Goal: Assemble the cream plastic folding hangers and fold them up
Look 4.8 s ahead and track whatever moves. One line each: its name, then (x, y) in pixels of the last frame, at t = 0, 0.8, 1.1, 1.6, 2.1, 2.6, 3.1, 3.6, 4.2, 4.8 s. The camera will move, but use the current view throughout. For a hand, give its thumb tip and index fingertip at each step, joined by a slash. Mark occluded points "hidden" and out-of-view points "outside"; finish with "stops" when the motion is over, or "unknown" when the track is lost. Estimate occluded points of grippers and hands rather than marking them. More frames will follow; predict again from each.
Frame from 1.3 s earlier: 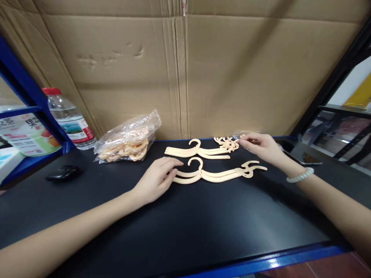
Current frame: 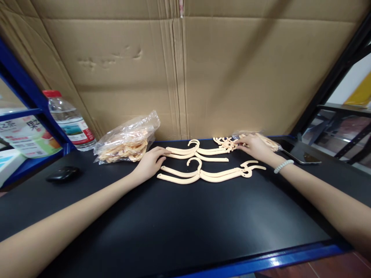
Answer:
cream plastic hanger body: (196, 154) (195, 154) (194, 150) (195, 151) (189, 142) (195, 149) stops
small cream hanger end hook: (235, 143) (243, 135) (236, 135) (242, 129) (245, 134) (241, 142) (237, 144) (235, 147) (233, 145) (235, 142)
right hand: (236, 146)/(234, 145) (250, 131)/(250, 132) (246, 133)/(247, 134) (240, 141)/(242, 141) (235, 145)/(242, 145) (231, 150)/(233, 152) (232, 153)/(232, 156) (231, 157)/(236, 158) (227, 156)/(233, 157) (227, 155)/(232, 155)

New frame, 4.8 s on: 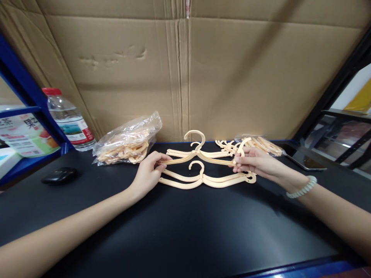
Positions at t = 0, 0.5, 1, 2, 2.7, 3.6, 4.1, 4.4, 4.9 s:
cream plastic hanger with end hook: (202, 174) (202, 174) (202, 174) (202, 174) (200, 170) (199, 168) stops
cream plastic hanger with end hook: (202, 178) (202, 178) (202, 178) (202, 178) (201, 174) (200, 172) stops
cream plastic hanger body: (197, 152) (195, 145) (194, 146) (205, 185) (203, 177) (203, 175) stops
small cream hanger end hook: (241, 148) (245, 144) (250, 144) (258, 177) (252, 173) (251, 171) (249, 169) (250, 169) (252, 171)
left hand: (165, 164)/(170, 162) (167, 164)/(171, 161) (175, 165)/(177, 164) (175, 191)/(172, 197) (175, 183)/(177, 185) (173, 180)/(173, 184) (174, 178)/(175, 180) (175, 179)/(178, 178) (176, 182)/(179, 180)
right hand: (233, 161)/(237, 160) (233, 155)/(238, 155) (235, 150)/(237, 155) (259, 178)/(259, 176) (252, 174)/(255, 173) (252, 173)/(253, 173) (249, 170)/(251, 169) (250, 168)/(251, 168) (247, 153)/(247, 156)

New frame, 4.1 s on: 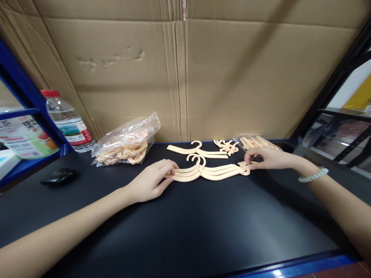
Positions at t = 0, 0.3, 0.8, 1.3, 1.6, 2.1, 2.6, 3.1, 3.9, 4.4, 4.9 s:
cream plastic hanger body: (198, 151) (198, 151) (198, 151) (198, 151) (198, 151) (198, 151) (196, 152) (191, 150) (190, 140) stops
left hand: (171, 178)/(173, 179) (173, 179)/(176, 177) (174, 181)/(177, 179) (174, 177)/(175, 179) (170, 162)/(172, 162) (170, 157)/(173, 148) (169, 156)/(172, 152) (168, 155)/(167, 155) (167, 157)/(157, 158) stops
right hand: (246, 169)/(248, 168) (247, 167)/(248, 166) (244, 152)/(245, 155) (242, 153)/(241, 156) (240, 154)/(236, 155) (239, 149)/(233, 147) (238, 152)/(230, 150) (243, 141)/(237, 141) (241, 140)/(239, 141) (239, 142)/(242, 144) (239, 141)/(239, 141)

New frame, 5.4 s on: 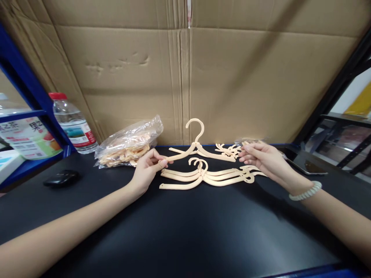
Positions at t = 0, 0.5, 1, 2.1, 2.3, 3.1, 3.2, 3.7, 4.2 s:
cream plastic hanger body: (195, 146) (197, 148) (199, 147) (203, 157) (204, 158) (204, 158) (203, 158) (199, 150) (198, 157)
small cream hanger end hook: (246, 146) (247, 144) (254, 144) (248, 154) (247, 154) (246, 154) (246, 153) (250, 150) (253, 150)
left hand: (169, 161)/(160, 162) (170, 162)/(161, 163) (174, 166)/(163, 168) (176, 172)/(164, 173) stops
right hand: (242, 147)/(242, 149) (237, 154)/(239, 154) (239, 155)/(242, 156) (241, 165)/(246, 167) (242, 165)/(245, 168) (240, 166)/(245, 166) (237, 165)/(244, 165) (236, 159)/(241, 162) (252, 145)/(252, 147)

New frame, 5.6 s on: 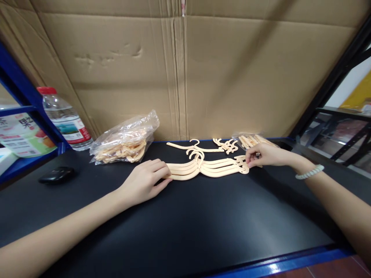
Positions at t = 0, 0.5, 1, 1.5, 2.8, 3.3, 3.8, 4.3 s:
cream plastic hanger body: (195, 147) (195, 147) (195, 147) (195, 147) (196, 147) (195, 142) (190, 161) (191, 162)
small cream hanger end hook: hidden hidden (232, 145) (234, 144) (249, 135) (248, 129) (243, 146) (239, 150)
left hand: (170, 177)/(169, 181) (168, 177)/(171, 176) (168, 180)/(173, 176) (168, 176)/(172, 174) (186, 149)/(184, 147) (181, 154)/(181, 150) (178, 172)/(181, 169) (179, 172)/(181, 169)
right hand: (246, 167)/(249, 166) (244, 165)/(247, 164) (240, 150)/(238, 152) (238, 149)/(235, 152) (254, 131)/(252, 135) (245, 140)/(250, 136) (230, 159)/(230, 157) (232, 162)/(234, 163)

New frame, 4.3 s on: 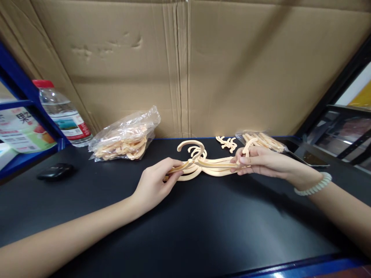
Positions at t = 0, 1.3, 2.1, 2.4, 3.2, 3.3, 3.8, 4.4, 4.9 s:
cream plastic hanger body: (194, 161) (194, 160) (194, 161) (193, 161) (192, 157) (191, 153) (183, 148) (202, 180) (200, 172)
small cream hanger end hook: (246, 148) (244, 150) (243, 147) (242, 148) (243, 144) (243, 143) (250, 141) (257, 171) (251, 170)
left hand: (181, 171)/(183, 168) (180, 172)/(183, 167) (180, 171)/(184, 167) (179, 171)/(184, 168) (179, 170)/(183, 167) (179, 170)/(182, 167) (176, 165)/(176, 161) (181, 186)/(180, 190) (176, 183)/(183, 182)
right hand: (239, 161)/(240, 163) (236, 165)/(241, 163) (238, 161)/(240, 162) (238, 162)/(239, 165) (233, 157)/(238, 160) (232, 156)/(238, 159) (248, 141)/(244, 143) (258, 173)/(256, 172) (250, 166)/(254, 169)

